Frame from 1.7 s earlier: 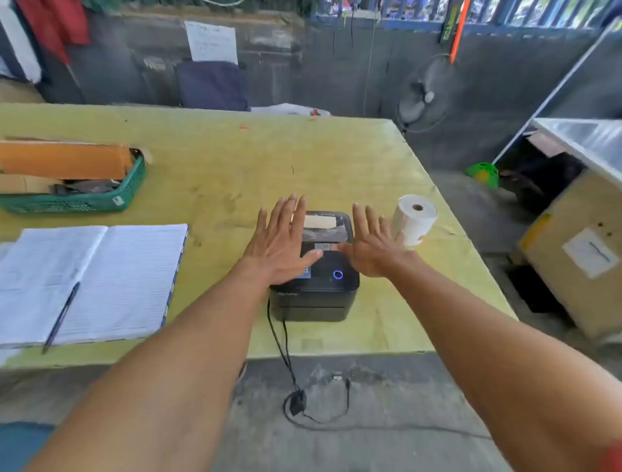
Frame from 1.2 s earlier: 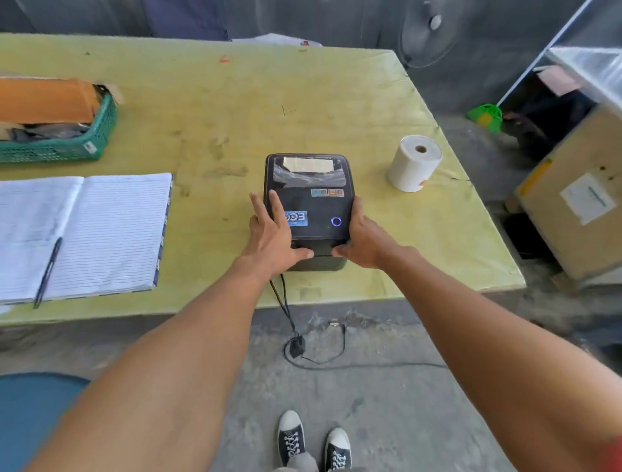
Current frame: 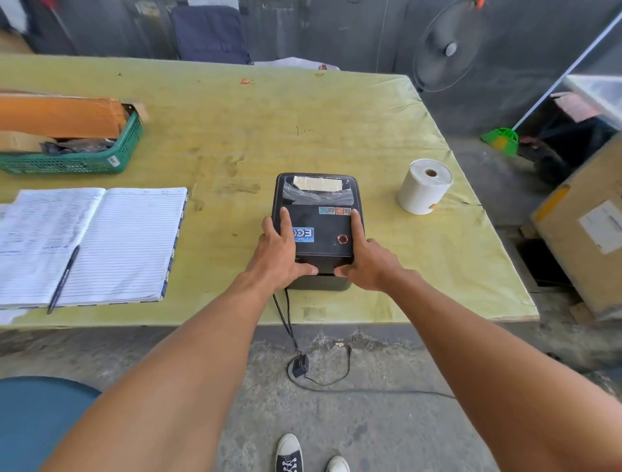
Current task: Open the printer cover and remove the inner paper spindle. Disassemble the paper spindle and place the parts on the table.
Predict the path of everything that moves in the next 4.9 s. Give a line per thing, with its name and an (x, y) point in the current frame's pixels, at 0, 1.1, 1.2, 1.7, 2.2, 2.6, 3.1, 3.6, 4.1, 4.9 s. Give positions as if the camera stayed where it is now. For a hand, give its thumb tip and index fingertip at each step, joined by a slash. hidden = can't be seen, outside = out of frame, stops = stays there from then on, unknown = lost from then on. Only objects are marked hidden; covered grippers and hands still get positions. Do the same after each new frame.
black printer cover: (317, 218) (319, 138) stops
brown cardboard tube: hidden (314, 211) (314, 211) (314, 211) (314, 211) (315, 211) (318, 195) (377, 207) (460, 249) (449, 249)
black spindle rod: hidden hidden hidden hidden hidden (344, 210) (349, 192) hidden hidden (470, 249)
black flat guide plate: hidden hidden hidden hidden hidden (340, 209) (345, 191) (406, 215) (488, 254) (482, 274)
black flat guide plate: hidden hidden hidden hidden hidden (289, 200) (290, 182) (348, 188) (447, 229) (441, 242)
left hand: (318, 269)/(280, 206) (303, 99)/(278, 106) (303, 98)/(280, 108) (302, 98)/(278, 106) (262, 151)/(260, 144) (293, 220)/(292, 197) (297, 192)/(299, 185) (362, 194)/(359, 196) (442, 240)/(439, 242) (430, 244)/(429, 246)
right hand: (336, 270)/(354, 209) (348, 100)/(357, 96) (349, 98)/(356, 98) (351, 98)/(355, 99) (370, 167)/(371, 170) (334, 224)/(343, 201) (335, 198)/(347, 191) (402, 206)/(397, 213) (484, 247)/(477, 254) (478, 260)/(485, 260)

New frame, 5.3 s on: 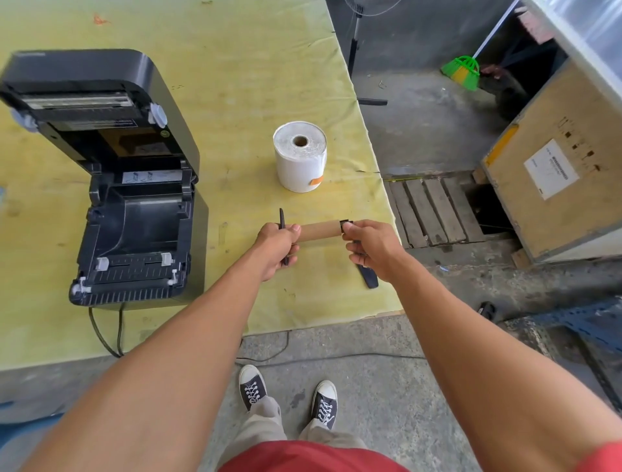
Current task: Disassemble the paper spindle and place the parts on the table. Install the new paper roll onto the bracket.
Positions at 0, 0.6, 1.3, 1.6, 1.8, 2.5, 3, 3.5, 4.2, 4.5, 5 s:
brown cardboard tube: (316, 231) (289, 233) (290, 214) (305, 217) (292, 251) (290, 258) stops
black spindle rod: (345, 227) (335, 253) (333, 260) stops
black flat guide plate: (283, 234) (257, 236) (261, 223) (245, 230) (252, 248) (246, 267) stops
white paper roll: (300, 157) (300, 157) (300, 157) (300, 157) (300, 157) (300, 157) (300, 157) (306, 154) (285, 128) (279, 130) (262, 160)
small orange tape piece: (315, 181) (315, 181) (315, 181) (315, 181) (315, 181) (315, 181) (315, 181) (310, 154) (302, 109) (295, 103) (275, 130)
left hand: (297, 227)/(296, 230) (269, 230)/(269, 234) (272, 215)/(276, 221) (254, 224)/(252, 224) (256, 242)/(249, 241) (258, 265)/(239, 264) (260, 198)/(251, 189) (315, 166)/(300, 152) (277, 106)/(276, 121) (255, 111)/(263, 128) (233, 125)/(243, 158)
right hand: (346, 227)/(344, 229) (329, 221)/(332, 222) (297, 205)/(305, 215) (310, 191)/(313, 205) (275, 225)/(299, 227) (279, 246)/(292, 232) (303, 208)/(320, 197) (325, 185)/(340, 163) (301, 126)/(306, 97) (294, 120)/(300, 87) (269, 141)/(273, 123)

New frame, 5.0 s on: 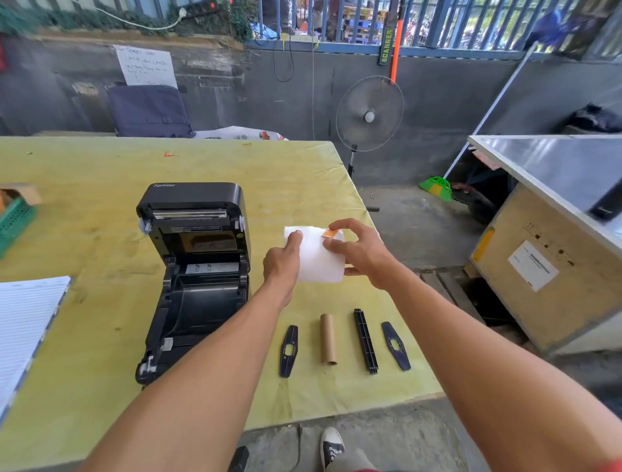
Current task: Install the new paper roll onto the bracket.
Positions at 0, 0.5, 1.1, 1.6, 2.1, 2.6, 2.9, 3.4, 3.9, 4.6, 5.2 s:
black spindle rod: (365, 341) (365, 341) (365, 341) (365, 341) (365, 341) (365, 341) (365, 341) (365, 341) (365, 342) (368, 244) (368, 236)
white paper roll: (316, 255) (316, 264) (310, 249) (305, 249) (304, 243) (306, 253) (313, 272) (309, 286) (316, 280) (318, 250) (318, 254)
small orange tape piece: (329, 234) (338, 246) (345, 256) (345, 267) stops
left hand: (299, 230)/(301, 254) (308, 238)/(302, 263) (306, 228)/(302, 243) (302, 228)/(297, 242) (300, 221)/(295, 236) (292, 233)/(293, 240) (295, 241)/(298, 269) (293, 260)/(296, 277) (301, 255)/(299, 268) (303, 230)/(302, 242) (301, 234)/(302, 247)
right hand: (326, 241)/(328, 229) (330, 238)/(333, 240) (349, 256)/(347, 259) (354, 278)/(346, 276) (332, 226)/(331, 243) (321, 238)/(323, 257) (331, 252)/(329, 277) (341, 255)/(328, 287) (369, 325)/(369, 320) (373, 228)/(385, 223) (384, 228)/(394, 219)

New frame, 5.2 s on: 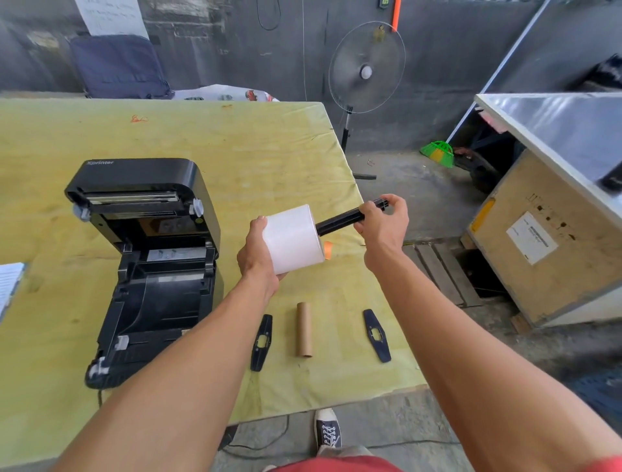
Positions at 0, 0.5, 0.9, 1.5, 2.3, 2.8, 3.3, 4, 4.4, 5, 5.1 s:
black spindle rod: (348, 219) (335, 239) (310, 255) (324, 259) (346, 249) (340, 236) (328, 234) (302, 245) (285, 252) (298, 271) (295, 267)
black flat guide plate: (376, 335) (376, 335) (376, 335) (376, 335) (370, 325) (345, 239) (325, 234) (334, 241) (361, 235) (368, 246) (365, 242)
black flat guide plate: (261, 342) (261, 342) (261, 342) (261, 342) (261, 342) (261, 342) (261, 342) (261, 342) (261, 342) (258, 304) (267, 276)
white paper roll: (292, 239) (282, 256) (271, 264) (288, 263) (315, 254) (311, 241) (297, 235) (299, 262) (325, 254) (337, 268) (333, 264)
left hand: (269, 218)/(272, 232) (257, 233)/(264, 244) (244, 239)/(248, 253) (265, 238)/(268, 250) (296, 232)/(296, 244) (295, 218)/(293, 231) (280, 209)/(277, 227) (282, 234)/(283, 254) (262, 248)/(267, 258) (250, 321)/(261, 327) (265, 291)/(274, 299)
right hand: (366, 210)/(378, 199) (346, 234)/(359, 222) (308, 253)/(310, 249) (335, 244)/(327, 258) (368, 337)/(375, 326) (355, 246)/(347, 246) (337, 239)/(323, 236) (304, 236)/(322, 255) (331, 232)/(337, 243) (344, 245)/(347, 260) (340, 241)/(346, 256)

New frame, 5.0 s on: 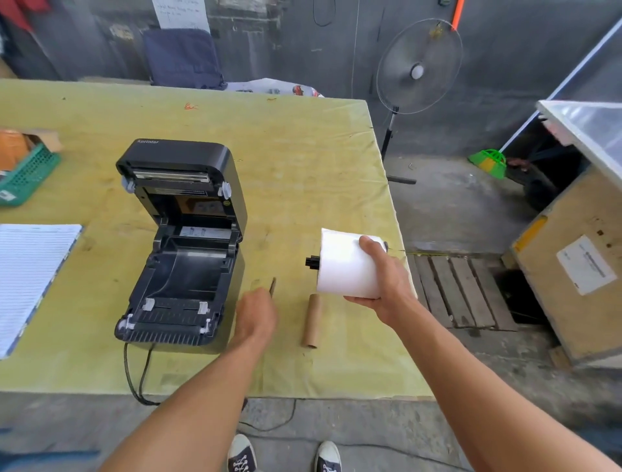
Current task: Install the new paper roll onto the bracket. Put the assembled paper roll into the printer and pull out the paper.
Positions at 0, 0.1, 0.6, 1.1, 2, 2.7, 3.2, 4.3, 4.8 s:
black spindle rod: (313, 262) (311, 257) (300, 222) (300, 222) hidden hidden hidden hidden hidden
black flat guide plate: (386, 246) (382, 242) (371, 202) (374, 202) (382, 204) (318, 213) (176, 244) (154, 249) (166, 252)
black flat guide plate: (272, 289) (283, 263) (295, 221) (295, 220) (306, 209) (250, 216) (150, 231) hidden hidden
white paper roll: (351, 264) (348, 259) (336, 222) (336, 222) (340, 222) (284, 225) (183, 242) (179, 252) (186, 256)
left hand: (263, 304)/(272, 311) (280, 277)/(287, 286) (286, 225)/(302, 215) (288, 219)/(292, 210) (330, 211)/(323, 233) (271, 214)/(264, 241) (165, 233)/(170, 243) (165, 259)/(167, 251) (170, 261)/(170, 255)
right hand: (360, 242)/(364, 258) (356, 238)/(362, 254) (345, 198)/(354, 217) (345, 197)/(351, 215) (349, 195)/(358, 216) (300, 214)/(314, 219) (182, 242)/(217, 237) (176, 259)/(200, 249) (182, 263)/(210, 256)

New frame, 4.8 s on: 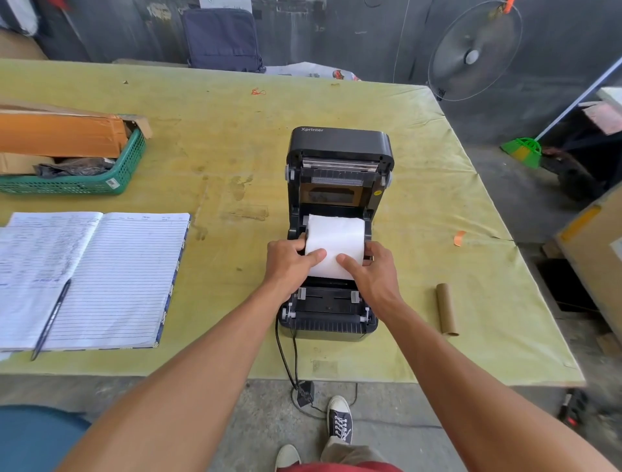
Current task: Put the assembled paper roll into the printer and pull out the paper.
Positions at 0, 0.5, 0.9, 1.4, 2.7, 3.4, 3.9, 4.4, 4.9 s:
left hand: (323, 252)/(315, 245) (324, 257)/(313, 234) (320, 263)/(313, 206) (313, 275)/(318, 234) (310, 288)/(317, 275) (307, 279)/(313, 286) (300, 290)/(312, 288) (303, 298)/(306, 304) (301, 314)/(304, 320)
right hand: (337, 254)/(354, 246) (333, 259)/(362, 225) (336, 275)/(358, 226) (340, 274)/(350, 257) (350, 297)/(344, 288) (354, 293)/(345, 294) (348, 295)/(346, 296) (350, 307)/(348, 311) (354, 327)/(350, 327)

